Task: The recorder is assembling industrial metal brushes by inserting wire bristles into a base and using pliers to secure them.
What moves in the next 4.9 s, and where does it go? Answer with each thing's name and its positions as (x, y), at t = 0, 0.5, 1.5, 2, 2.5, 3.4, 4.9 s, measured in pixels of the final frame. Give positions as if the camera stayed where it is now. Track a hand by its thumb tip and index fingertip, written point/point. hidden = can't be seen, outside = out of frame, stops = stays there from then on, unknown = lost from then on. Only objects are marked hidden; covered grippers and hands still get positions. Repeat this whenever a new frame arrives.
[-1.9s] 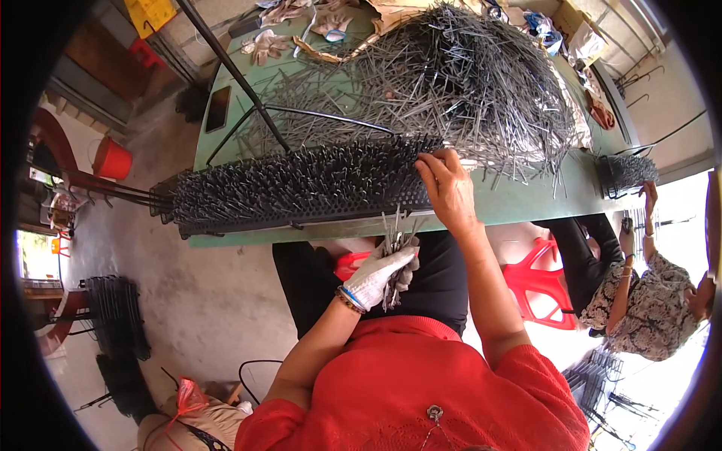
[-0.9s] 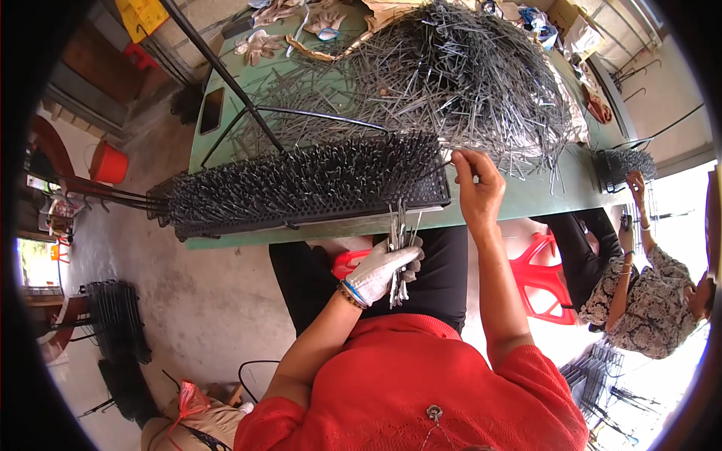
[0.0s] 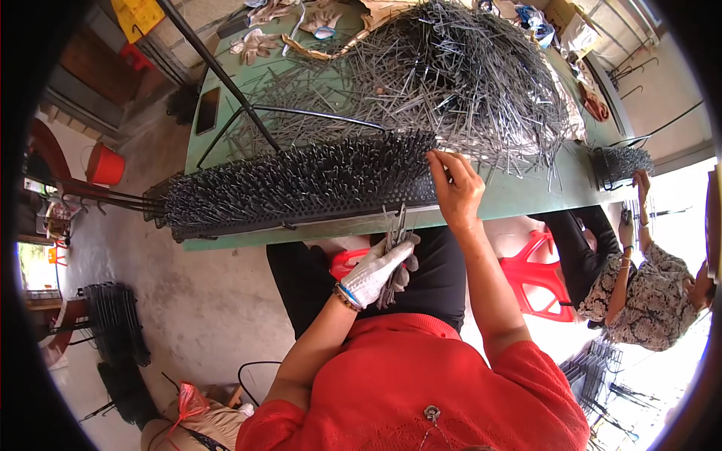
right hand: (432, 158)/(436, 153) (418, 173)/(426, 166) (416, 159)/(421, 155) (405, 162)/(411, 158) (404, 174)/(407, 169) (404, 188)/(409, 181) (416, 175)/(417, 169)

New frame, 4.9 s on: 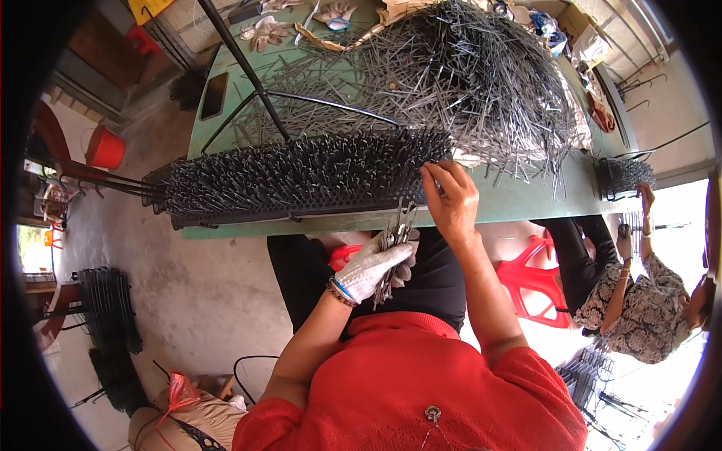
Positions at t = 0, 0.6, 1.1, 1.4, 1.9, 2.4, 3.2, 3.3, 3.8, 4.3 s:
bundle of thin gray metal strips: (391, 253) (391, 254) (392, 252) (399, 252) (400, 255) (395, 253) (398, 255) (398, 256) (402, 254) (408, 255)
left hand: (409, 246)/(414, 240) (408, 251)/(413, 241) (410, 246)/(415, 238) (419, 249)/(423, 242) (417, 249)/(421, 245) (413, 249)/(417, 242) (419, 257)/(421, 245) (418, 256)/(419, 245) (422, 257)/(424, 245) (428, 260)/(431, 248)
right hand: (429, 174)/(431, 167) (426, 172)/(428, 165) (422, 191)/(426, 186) (434, 188)/(432, 192) (450, 157)/(451, 152) (440, 163)/(443, 157) (432, 179)/(433, 168) (431, 181)/(432, 170) (422, 204)/(424, 198) (442, 195)/(438, 195)

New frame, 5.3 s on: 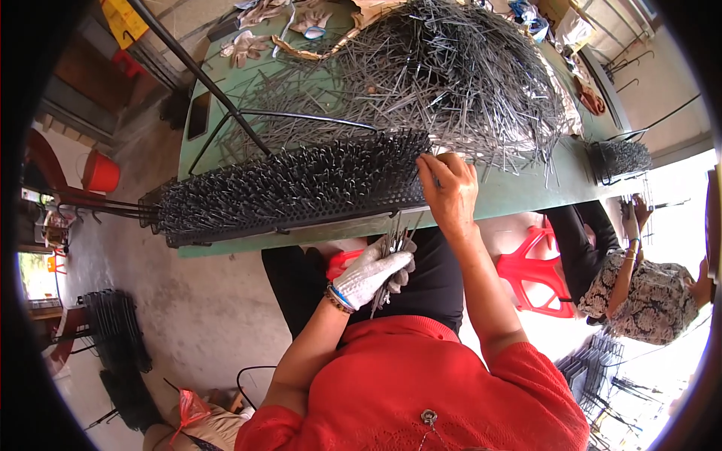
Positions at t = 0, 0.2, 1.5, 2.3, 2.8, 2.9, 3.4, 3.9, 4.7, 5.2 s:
bundle of thin gray metal strips: (389, 263) (390, 262) (387, 261) (385, 261) (388, 220) (394, 226) (391, 233) (397, 249) (392, 248) (400, 248)
left hand: (408, 255)/(410, 252) (406, 253)/(411, 248) (403, 253)/(409, 250) (402, 250)/(406, 249) (413, 227)/(394, 194) (418, 231)/(384, 191) (407, 232)/(414, 229) (413, 248)/(419, 251) (415, 253)/(415, 255) (419, 254)/(419, 256)
right hand: (424, 163)/(427, 158) (421, 171)/(425, 161) (417, 175)/(419, 166) (410, 184)/(414, 180) (430, 219)/(397, 211) (429, 219)/(399, 209) (428, 229)/(409, 227) (422, 231)/(418, 232) (431, 213)/(428, 213) (429, 223)/(426, 220)

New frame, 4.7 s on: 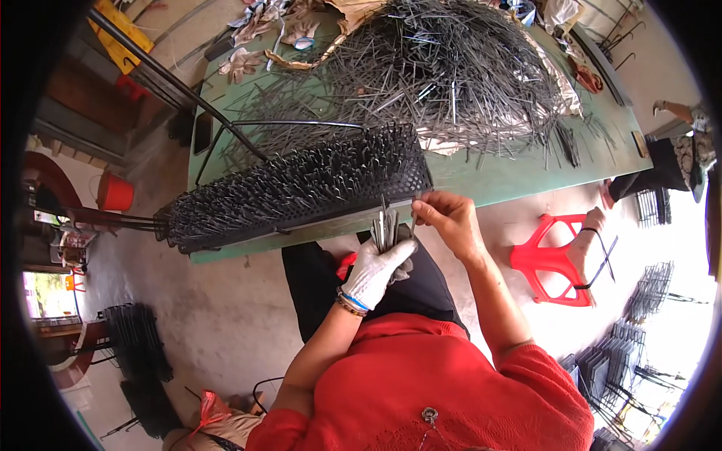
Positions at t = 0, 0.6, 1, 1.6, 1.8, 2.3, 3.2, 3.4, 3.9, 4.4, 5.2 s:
bundle of thin gray metal strips: (386, 240) (395, 240) (398, 241) (380, 238) (384, 238) (384, 241) (385, 240) (382, 239) (401, 237) stops
thin gray metal strip: (414, 220) (417, 219) (412, 222) (420, 216) (436, 164) hidden hidden hidden hidden hidden hidden
thin gray metal strip: hidden hidden hidden hidden hidden (407, 223) (409, 219) (406, 216) (427, 155) hidden hidden
left hand: (409, 243)/(410, 246) (414, 244)/(414, 247) (415, 241)/(418, 244) (393, 231)/(402, 234) (399, 234)/(404, 235) (399, 238)/(404, 241) (401, 237)/(405, 238) (400, 233)/(406, 235) (413, 235)/(420, 239) (413, 243)/(417, 245) (407, 240)/(411, 238)
right hand: (419, 202)/(418, 203) (420, 212)/(419, 210) (418, 214)/(419, 206) (434, 200)/(435, 186) (446, 159)/(452, 139) (425, 152)/(422, 134) (422, 162)/(419, 149) (413, 192)/(412, 184) (440, 140)/(440, 131) (424, 151)/(424, 141) (423, 161)/(419, 149)

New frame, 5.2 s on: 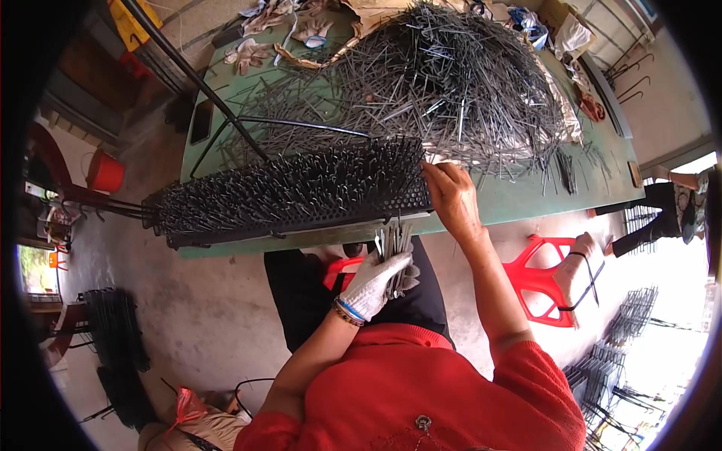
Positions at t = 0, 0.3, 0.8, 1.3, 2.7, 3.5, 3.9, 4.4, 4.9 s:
bundle of thin gray metal strips: (395, 255) (390, 252) (386, 249) (380, 244) (387, 254) (382, 250) (390, 251) stops
thin gray metal strip: hidden hidden (404, 251) (416, 229) hidden hidden hidden hidden hidden
thin gray metal strip: hidden hidden hidden hidden (408, 231) (402, 227) (437, 183) hidden hidden
left hand: (405, 255)/(409, 253) (402, 252)/(406, 246) (398, 247)/(402, 245) (391, 243)/(393, 238) (403, 256)/(405, 253) (398, 251)/(400, 245) (405, 252)/(409, 248) stops
right hand: (429, 178)/(426, 165) (420, 200)/(423, 192) (410, 222)/(411, 229) (435, 202)/(433, 205) (438, 166)/(441, 158) (415, 201)/(419, 193) (444, 174)/(446, 169) (434, 172)/(438, 164) (428, 176)/(429, 167)

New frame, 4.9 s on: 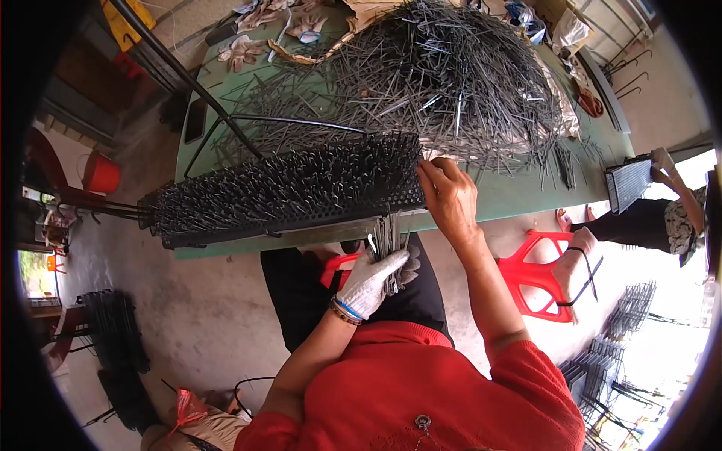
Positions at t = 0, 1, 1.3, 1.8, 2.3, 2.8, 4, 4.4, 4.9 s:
thin gray metal strip: hidden (408, 234) (438, 172) hidden hidden hidden hidden hidden hidden
thin gray metal strip: hidden hidden hidden hidden hidden hidden (399, 230) (396, 229) (421, 177)
right hand: (425, 172)/(426, 163) (417, 209)/(415, 208) (453, 164)/(460, 151) (433, 172)/(436, 165) (411, 213)/(413, 207) (414, 212)/(412, 209) (408, 179)/(411, 173) (404, 212)/(407, 208) (438, 168)/(442, 163)

